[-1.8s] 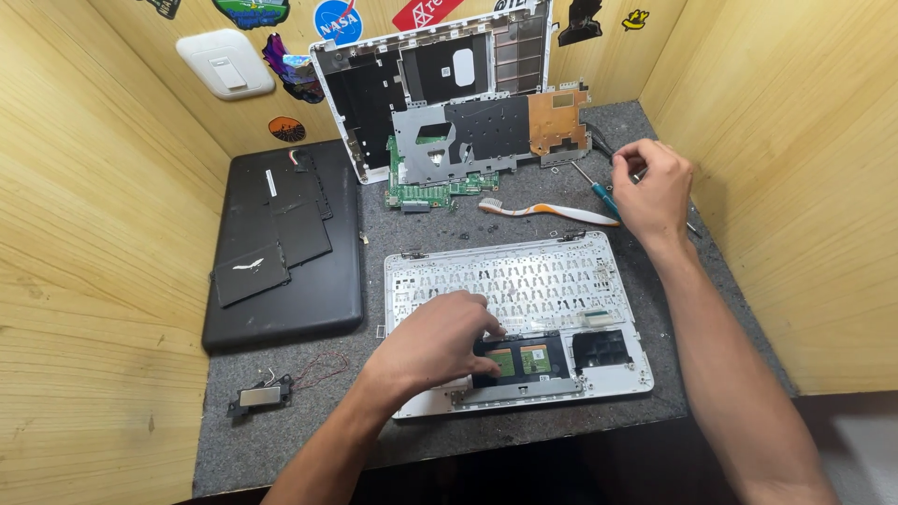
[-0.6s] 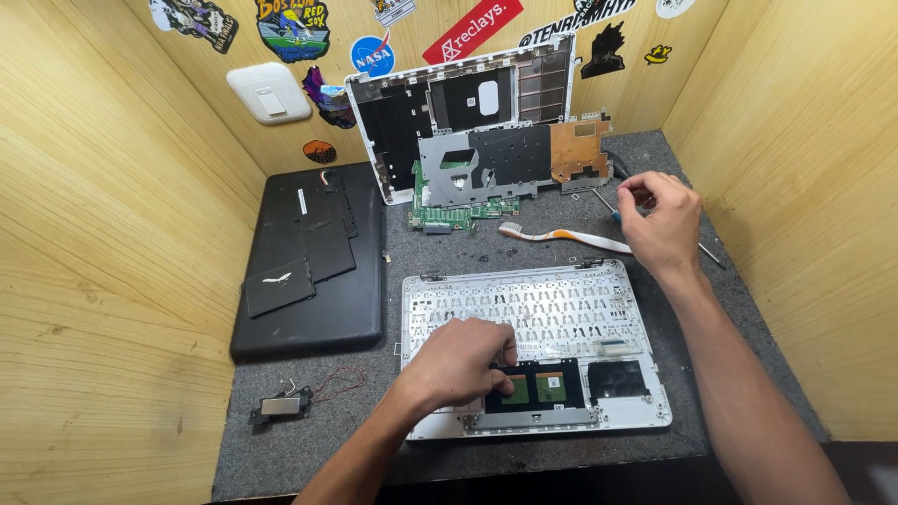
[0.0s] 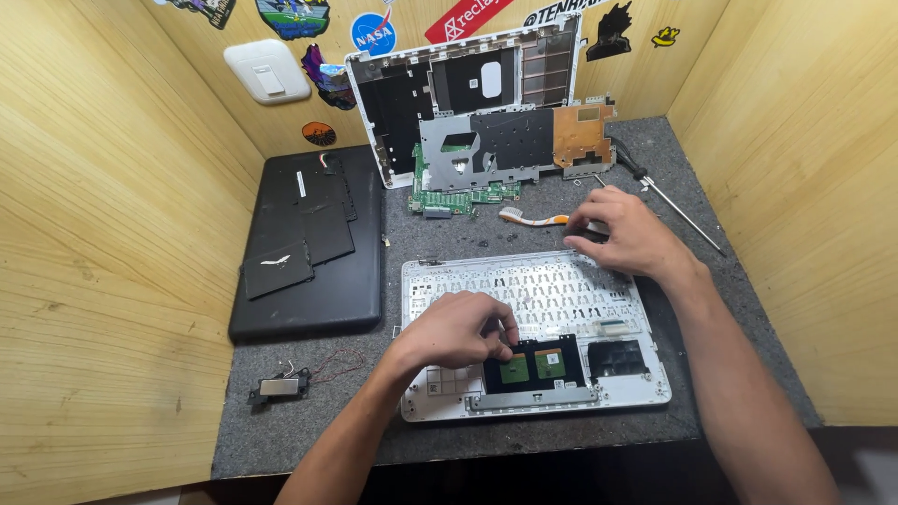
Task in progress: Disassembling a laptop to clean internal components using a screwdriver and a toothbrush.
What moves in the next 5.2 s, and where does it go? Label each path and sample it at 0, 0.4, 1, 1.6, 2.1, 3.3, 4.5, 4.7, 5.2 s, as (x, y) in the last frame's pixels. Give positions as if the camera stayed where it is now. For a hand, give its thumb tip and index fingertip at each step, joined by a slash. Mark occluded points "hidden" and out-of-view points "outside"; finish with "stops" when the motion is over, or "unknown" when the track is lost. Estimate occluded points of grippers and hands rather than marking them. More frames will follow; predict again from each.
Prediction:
black touchpad module with green circuit boards: (535, 365) (537, 352) (545, 347) (522, 294) (448, 222) (267, 221) (316, 238) stops
white and orange toothbrush: (558, 220) (565, 216) (562, 218) (561, 217) (554, 205) (560, 194) (573, 219) (569, 220) (563, 222)
small teal-handled screwdriver: (602, 184) (602, 184) (602, 184) (602, 184) (602, 184) (602, 184) (602, 184) (602, 184) (735, 185)
left hand: (511, 358)/(512, 349) (513, 341)/(525, 329) (538, 345)/(535, 328) (509, 285)/(512, 276) (434, 219)/(443, 215) (275, 212)/(239, 184) (337, 211)/(288, 171) (426, 224)/(412, 179) (554, 348)/(569, 297)
right hand: (570, 238)/(569, 228) (578, 203)/(574, 223) (564, 213)/(578, 221) (563, 222)/(573, 219) (561, 209)/(558, 207) (571, 198)/(573, 195) (645, 214)/(639, 205) (643, 218)/(633, 198) (716, 215)/(688, 206)

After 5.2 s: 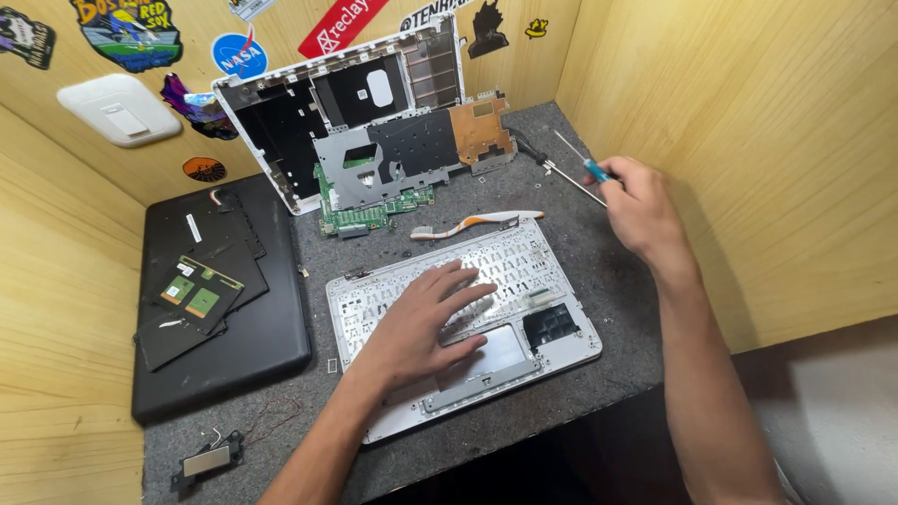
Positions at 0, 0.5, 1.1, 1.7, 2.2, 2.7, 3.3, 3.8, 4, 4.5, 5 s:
small teal-handled screwdriver: (593, 168) (634, 381) (587, 317) (582, 308) (585, 312) (579, 302) (576, 302) (577, 310) (577, 309) (624, 347) (634, 356)
left hand: (489, 343)/(494, 290) (553, 340)/(564, 313) (545, 346)/(561, 318) stops
right hand: (607, 188)/(584, 183) (622, 377)/(610, 354) (597, 343)/(588, 317) (596, 330)/(584, 312) (611, 341)/(589, 321) (607, 326)/(585, 313) (599, 329)/(583, 314) (595, 331)/(580, 317) (599, 334)/(577, 316) (620, 352)/(620, 329) (619, 361)/(612, 353)

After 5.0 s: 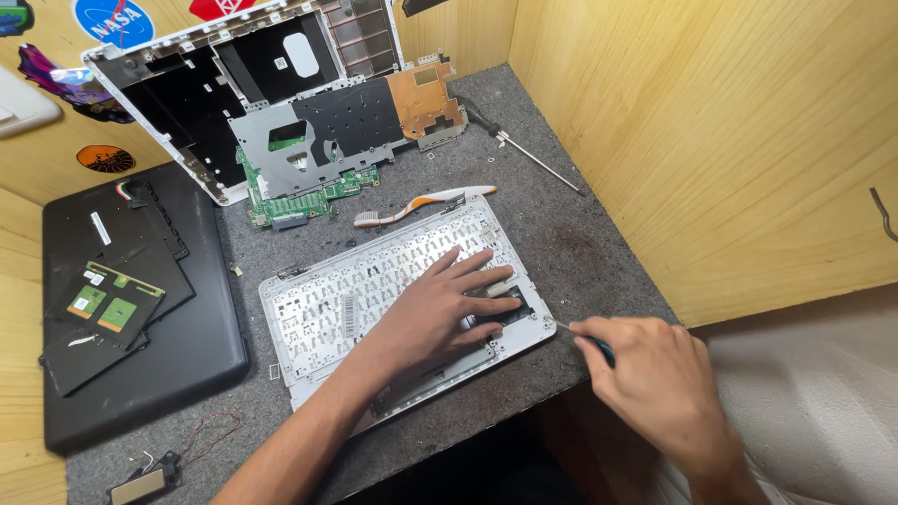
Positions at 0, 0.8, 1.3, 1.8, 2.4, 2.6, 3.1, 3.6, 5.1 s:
small teal-handled screwdriver: (592, 341) (580, 354) (593, 323) (563, 338) (554, 337) (550, 334) stops
right hand: (579, 344)/(572, 334) (565, 356)/(563, 349) (585, 331)/(575, 330) (575, 352)/(570, 348) (571, 362)/(557, 341) (574, 359)/(555, 340) (571, 351)/(552, 330) (574, 355)/(557, 337) (570, 360)/(551, 336)

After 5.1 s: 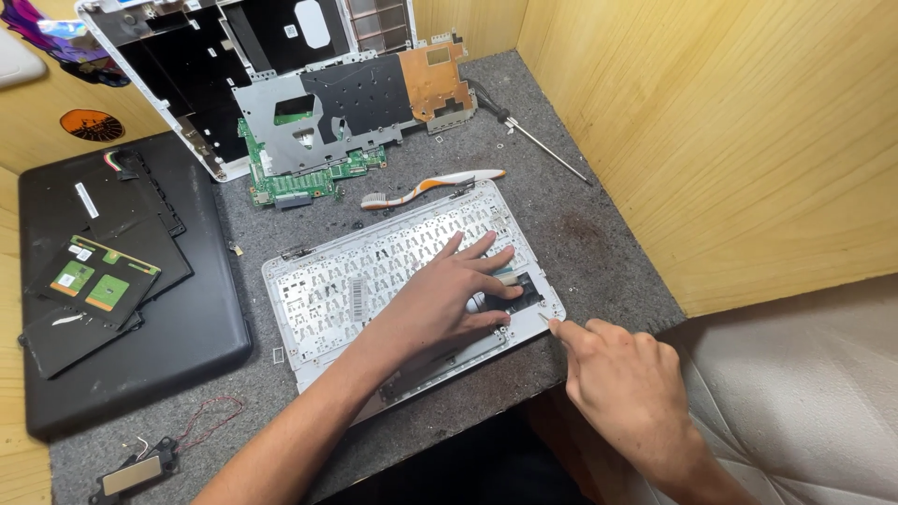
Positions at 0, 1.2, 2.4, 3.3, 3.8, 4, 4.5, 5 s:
small teal-handled screwdriver: (550, 323) (559, 303) (550, 304) (551, 310) (533, 321) (530, 318) (534, 325) (535, 326)
left hand: (513, 326)/(520, 297) (514, 323)/(520, 297) (517, 325)/(522, 298) (518, 325)/(526, 297) (508, 341)/(523, 296) (507, 342)/(521, 296) (507, 352)/(522, 297) (509, 351)/(521, 300)
right hand: (576, 350)/(556, 326) (589, 299)/(574, 312) (581, 293)/(579, 311) (599, 322)/(557, 322) (562, 356)/(535, 322) (561, 351)/(533, 321) (567, 353)/(533, 331) (573, 356)/(535, 331)

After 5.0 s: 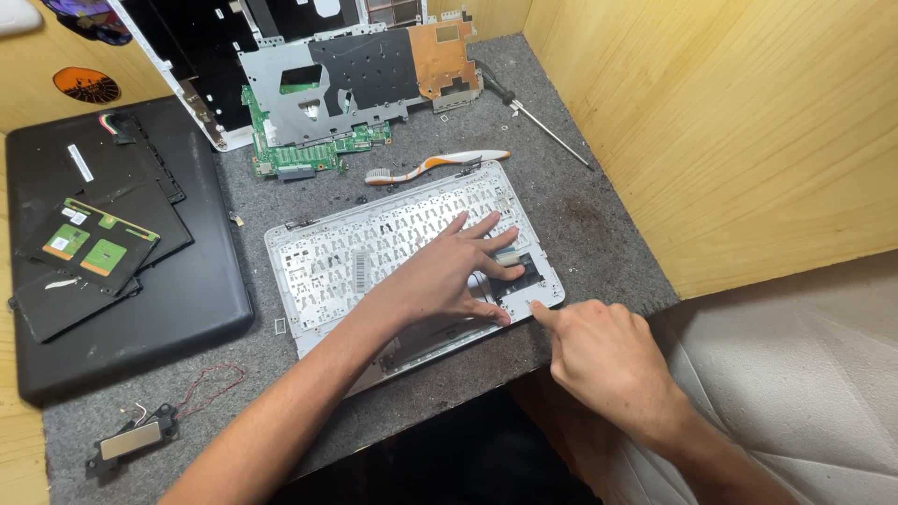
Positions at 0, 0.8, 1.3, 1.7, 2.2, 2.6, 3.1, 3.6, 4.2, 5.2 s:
small teal-handled screwdriver: (533, 304) (530, 300) (527, 297) (528, 298) (551, 301) (547, 289) (543, 291) (541, 294) (569, 314) (576, 355)
left hand: (508, 328)/(520, 279) (518, 338)/(524, 280) (517, 337)/(524, 279) (517, 339)/(525, 279) (521, 325)/(528, 280) (521, 324)/(527, 283) (522, 324)/(527, 284) (522, 321)/(531, 282) (524, 305)/(538, 280) (450, 201)/(427, 234)
right hand: (570, 334)/(533, 310) (562, 313)/(547, 310) (560, 313)/(539, 303) (559, 316)/(537, 304) (569, 309)/(553, 301) (570, 285)/(558, 296) (562, 282)/(559, 297) (564, 288)/(556, 300) (571, 316)/(551, 301) (566, 359)/(555, 339)

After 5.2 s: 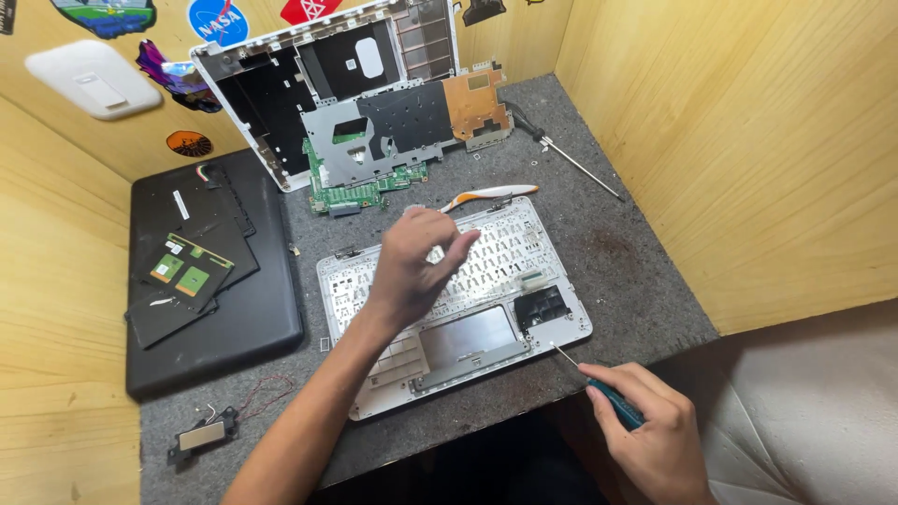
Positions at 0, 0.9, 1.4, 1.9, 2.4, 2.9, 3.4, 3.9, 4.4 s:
small teal-handled screwdriver: (600, 386) (437, 389) (401, 394) (400, 397) (396, 398) (395, 412) (386, 398) (382, 388) (411, 387)
left hand: (474, 235)/(454, 265) (388, 429)/(352, 364) (386, 417)/(336, 365) (386, 416)/(339, 366) (385, 415)/(339, 367) (383, 416)/(336, 370) (385, 421)/(338, 369) (388, 421)/(347, 370) (381, 433)/(335, 366)
right hand: (591, 389)/(579, 369) (444, 399)/(430, 389) (423, 408)/(424, 404) (426, 411)/(426, 407) (423, 414)/(407, 401) (409, 429)/(400, 413) (406, 416)/(386, 394) (407, 403)/(396, 393) (400, 396)/(384, 383)

